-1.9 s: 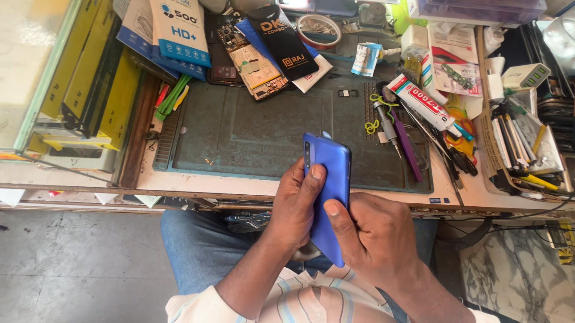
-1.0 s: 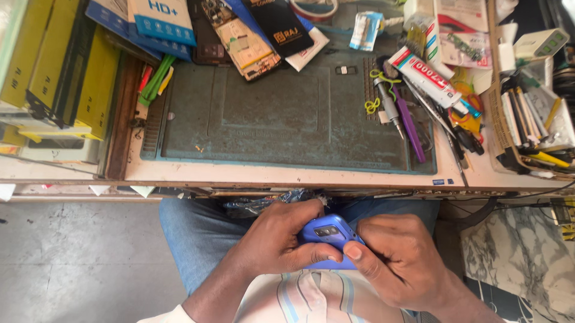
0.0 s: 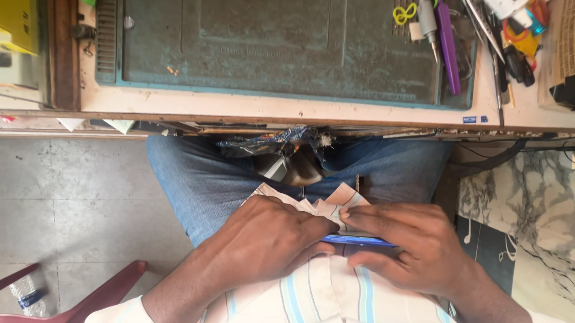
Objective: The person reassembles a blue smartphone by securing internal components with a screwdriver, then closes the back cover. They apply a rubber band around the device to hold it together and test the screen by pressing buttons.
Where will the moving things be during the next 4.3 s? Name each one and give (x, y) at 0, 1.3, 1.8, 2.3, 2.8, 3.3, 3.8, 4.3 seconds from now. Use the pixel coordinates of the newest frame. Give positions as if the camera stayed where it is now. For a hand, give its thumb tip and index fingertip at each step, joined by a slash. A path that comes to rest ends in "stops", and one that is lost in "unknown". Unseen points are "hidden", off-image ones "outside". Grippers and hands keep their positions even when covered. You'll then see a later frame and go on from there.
blue smartphone: (352, 240) (325, 234) (283, 171) (299, 211) (298, 209) (298, 200) (294, 161) (307, 160)
yellow-green rubber band: (404, 13) (404, 13) (404, 13) (404, 13) (402, 69) (354, 144) (347, 128) hidden
left hand: (331, 255)/(311, 241) (316, 248)/(322, 225) (306, 175)/(268, 98) (249, 149)/(326, 133) (283, 167)/(330, 137) (269, 150)/(335, 143) (242, 133)/(283, 85) (256, 145)/(288, 89)
right hand: (354, 264)/(354, 222) (339, 248)/(330, 199) (311, 216)/(309, 166) (425, 19)/outside (410, 69)/(415, 54) (376, 148)/(374, 139) (305, 221)/(339, 125) (304, 201)/(333, 121)

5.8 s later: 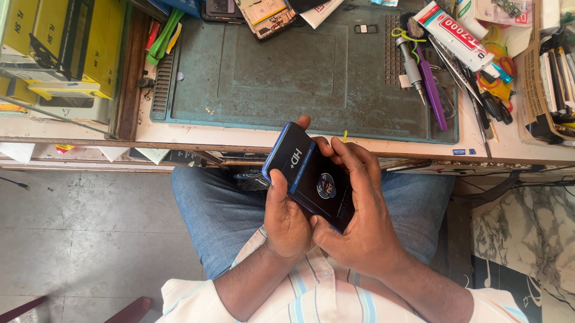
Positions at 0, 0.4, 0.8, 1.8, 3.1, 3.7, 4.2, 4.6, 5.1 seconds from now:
blue smartphone: (314, 178) (310, 179) (310, 179) (310, 180) (332, 229) (318, 202) (337, 232) (313, 205) (306, 224)
yellow-green rubber band: (345, 136) (345, 138) (344, 138) (352, 138) (380, 178) (360, 201) (379, 194) (317, 225) (355, 196)
left hand: (265, 171)/(302, 120) (260, 167)/(299, 119) (262, 166)/(299, 122) (263, 164)/(301, 124) (333, 226)/(362, 194) (332, 207)/(334, 173) (325, 255)/(341, 204) (319, 220)/(317, 187) (310, 236)/(324, 183)
right hand: (320, 223)/(340, 140) (313, 223)/(340, 143) (312, 223)/(339, 143) (311, 225)/(345, 143) (394, 169)/(384, 155) (397, 208)/(412, 211) (436, 205)/(362, 137) (343, 271)/(333, 246) (494, 156)/(456, 199)

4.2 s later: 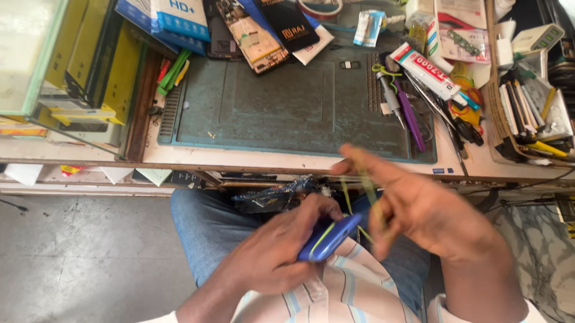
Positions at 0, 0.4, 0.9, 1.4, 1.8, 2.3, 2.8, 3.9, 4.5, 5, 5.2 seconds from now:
blue smartphone: (327, 240) (305, 216) (298, 232) (318, 226) (312, 216) (303, 231) (304, 232) (316, 236) (355, 185) (295, 179) (311, 199)
yellow-green rubber band: (359, 202) (309, 234) (341, 205) (343, 201) (305, 235) (311, 200) (308, 197) (325, 202) (403, 177) (326, 216) (331, 238)
left hand: (316, 262)/(330, 215) (310, 230)/(308, 200) (301, 243)/(314, 195) (319, 242)/(324, 204) (318, 231)/(317, 192) (306, 218)/(334, 207) (276, 200)/(332, 205) (296, 187)/(343, 189) (253, 199)/(329, 174) (284, 159)/(309, 131) (309, 175)/(331, 153)
right hand: (405, 209)/(345, 153) (333, 276)/(324, 254) (458, 168)/(431, 208) (353, 235)/(317, 166) (329, 273)/(322, 256) (346, 206)/(353, 200) (342, 201)/(333, 178) (355, 202)/(343, 177) (408, 178)/(399, 170) (398, 147)/(396, 142) (413, 86)/(421, 71)

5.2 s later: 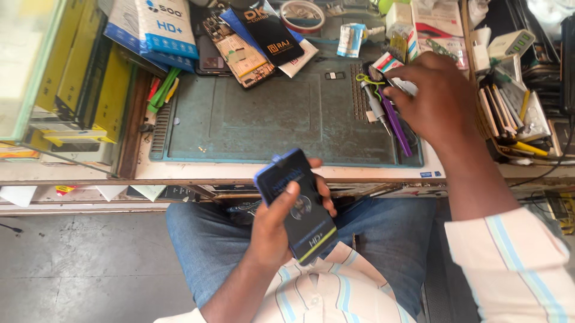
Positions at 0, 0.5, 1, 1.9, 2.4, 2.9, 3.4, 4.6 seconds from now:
blue smartphone: (297, 207) (303, 212) (301, 214) (298, 214) (298, 214) (300, 213) (298, 216) (312, 193)
yellow-green rubber band: (318, 245) (313, 252) (310, 252) (307, 252) (308, 253) (309, 252) (305, 255) hidden
yellow-green rubber band: (373, 82) (393, 61) (396, 53) (407, 48) (400, 56) (391, 54) hidden (327, 213)
purple-handled brush: (395, 121) (395, 115) (399, 98) (423, 83) (418, 91) (391, 94) (411, 88) (411, 88)
left hand: (293, 184)/(315, 161) (307, 191)/(329, 171) (307, 193)/(326, 172) (302, 192)/(320, 173) (303, 192)/(320, 173) (300, 188)/(325, 173) (301, 194)/(323, 174) (323, 204)/(315, 180)
right hand: (390, 93)/(396, 79) (406, 62)/(406, 58) (405, 39)/(405, 38) (414, 28)/(410, 32) (401, 41)/(402, 41) (390, 53)/(394, 49) (444, 16)/(448, 22) (355, 230)/(356, 220)

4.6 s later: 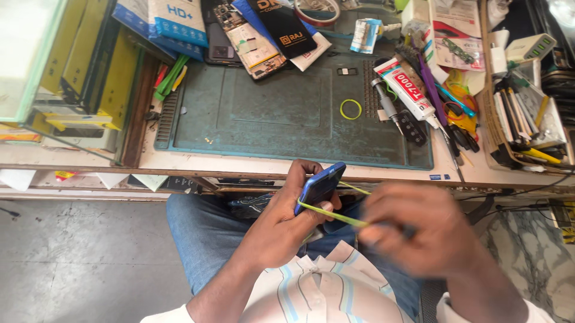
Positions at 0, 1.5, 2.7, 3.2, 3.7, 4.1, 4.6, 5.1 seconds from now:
blue smartphone: (320, 193) (290, 247) (286, 278) (285, 280) (283, 281) (283, 278) (284, 276) (285, 267)
yellow-green rubber band: hidden (267, 289) (241, 299) (242, 299) (243, 297) (245, 293) stops
yellow-green rubber band: (334, 214) (371, 123) stops
small SIM card tray: (347, 71) (343, 69) (329, 247) (324, 250) (324, 248) (324, 247) (323, 245) hidden
left hand: (332, 206)/(323, 180) (313, 232)/(324, 212) (316, 279)/(322, 255) (321, 278)/(306, 274) (320, 281)/(313, 251) (319, 281)/(307, 279) (309, 280)/(313, 260) (316, 267)/(323, 254)
right hand: (365, 234)/(365, 222) (349, 71)/(352, 57) (345, 247)/(336, 239) (340, 257)/(330, 248) (339, 265)/(327, 255) (336, 262)/(332, 253) (340, 260)/(329, 247) (370, 198)/(360, 179)

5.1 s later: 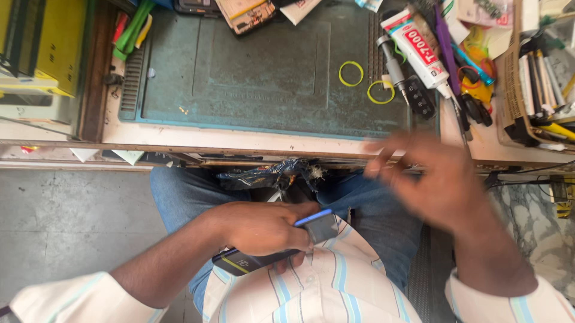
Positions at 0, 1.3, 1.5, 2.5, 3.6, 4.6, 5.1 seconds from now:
blue smartphone: (277, 243) (294, 200) (298, 179) (318, 221) (306, 213) (291, 215) (293, 219)
yellow-green rubber band: (234, 265) (275, 242) hidden hidden hidden (280, 263) (285, 266)
yellow-green rubber band: (381, 92) (352, 150) (298, 198) (343, 198) (370, 174) (301, 181) (299, 182)
left hand: (311, 245)/(319, 231) (307, 198)/(316, 176) (301, 192)/(300, 167) (301, 241)/(318, 193) (309, 240)/(326, 181) (292, 207)/(322, 192) (290, 205)/(325, 195)
right hand: (375, 174)/(365, 153) (375, 189)/(334, 139) (305, 253)/(295, 208) (384, 265)/(323, 149) (520, 142)/(380, 137) (338, 184)/(343, 177) (337, 193)/(335, 182)

